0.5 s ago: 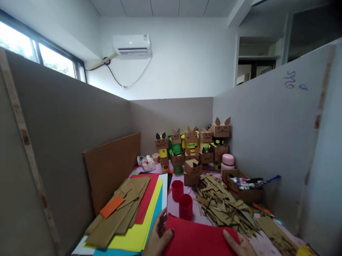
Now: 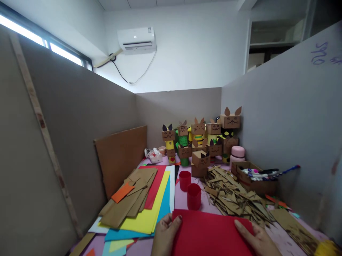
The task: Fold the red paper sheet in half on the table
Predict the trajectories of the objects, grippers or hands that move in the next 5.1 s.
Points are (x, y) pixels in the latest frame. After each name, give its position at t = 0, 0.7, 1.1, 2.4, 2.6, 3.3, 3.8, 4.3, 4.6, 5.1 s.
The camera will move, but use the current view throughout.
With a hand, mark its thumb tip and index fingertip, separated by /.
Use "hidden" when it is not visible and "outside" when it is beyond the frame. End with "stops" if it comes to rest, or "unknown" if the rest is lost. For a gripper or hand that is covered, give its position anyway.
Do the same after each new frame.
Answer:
red paper sheet: (212, 237) (213, 244) (210, 243) (212, 240) (212, 241) (213, 243) (211, 238) (212, 239) (213, 243) (213, 244)
left hand: (182, 216)/(180, 221) (183, 221)/(182, 219) (180, 216)/(180, 219) (180, 215)/(179, 221) (179, 216)/(179, 222) (178, 216)/(179, 224) (179, 213)/(175, 203) (178, 213)/(174, 207) (178, 214)/(176, 210) (178, 215)/(177, 212)
right hand: (236, 221)/(229, 225) (234, 221)/(228, 222) (235, 219)/(228, 217) (240, 215)/(236, 213) (240, 217)/(235, 214) (241, 218)/(237, 216) (240, 214)/(236, 206) (240, 215)/(237, 210) stops

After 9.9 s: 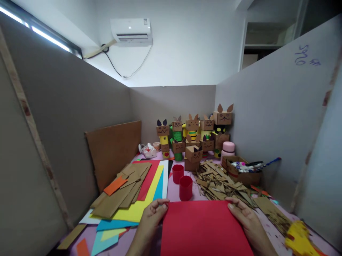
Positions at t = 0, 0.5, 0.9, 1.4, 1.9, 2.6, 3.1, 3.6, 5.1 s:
red paper sheet: (203, 229) (203, 230) (202, 236) outside outside outside outside outside outside
left hand: (169, 204)/(168, 202) (169, 205)/(169, 203) (169, 207)/(168, 205) (163, 247)/(165, 251) (162, 251)/(167, 255) outside outside unknown
right hand: (228, 204)/(226, 200) (228, 204)/(226, 200) (224, 206)/(223, 204) (230, 252)/(226, 247) (233, 253)/(224, 249) (233, 253)/(224, 247) (232, 250)/(226, 246) outside/(189, 247) outside/(216, 255)

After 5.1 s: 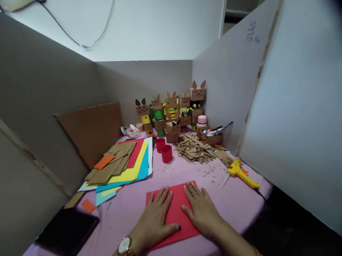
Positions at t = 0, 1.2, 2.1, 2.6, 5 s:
left hand: (181, 230)/(174, 194) (152, 249)/(161, 220) (166, 209)/(157, 195) (163, 208)/(157, 194) (152, 228)/(150, 208)
right hand: (183, 206)/(185, 187) (183, 209)/(185, 190) (178, 213)/(177, 196) (204, 223)/(200, 204) (201, 213)/(198, 195)

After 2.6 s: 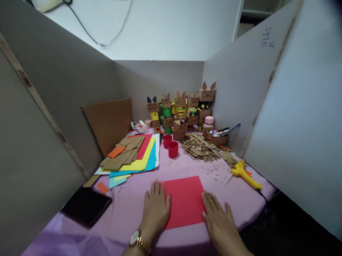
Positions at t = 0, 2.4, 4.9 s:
left hand: (168, 196)/(162, 183) (157, 211)/(155, 195) (158, 145)/(172, 148)
right hand: (204, 213)/(202, 196) (202, 203)/(200, 188) unknown

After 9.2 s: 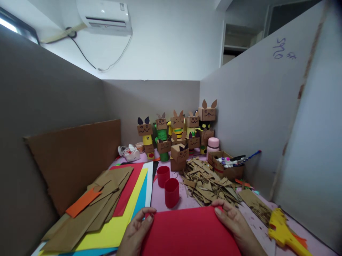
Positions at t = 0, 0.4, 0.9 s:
red paper sheet: (188, 234) (186, 232) (183, 219)
left hand: (157, 215)/(155, 213) (154, 213)/(152, 210) (151, 213)/(152, 205)
right hand: (215, 209)/(213, 207) (218, 205)/(216, 200) (213, 208)/(208, 205)

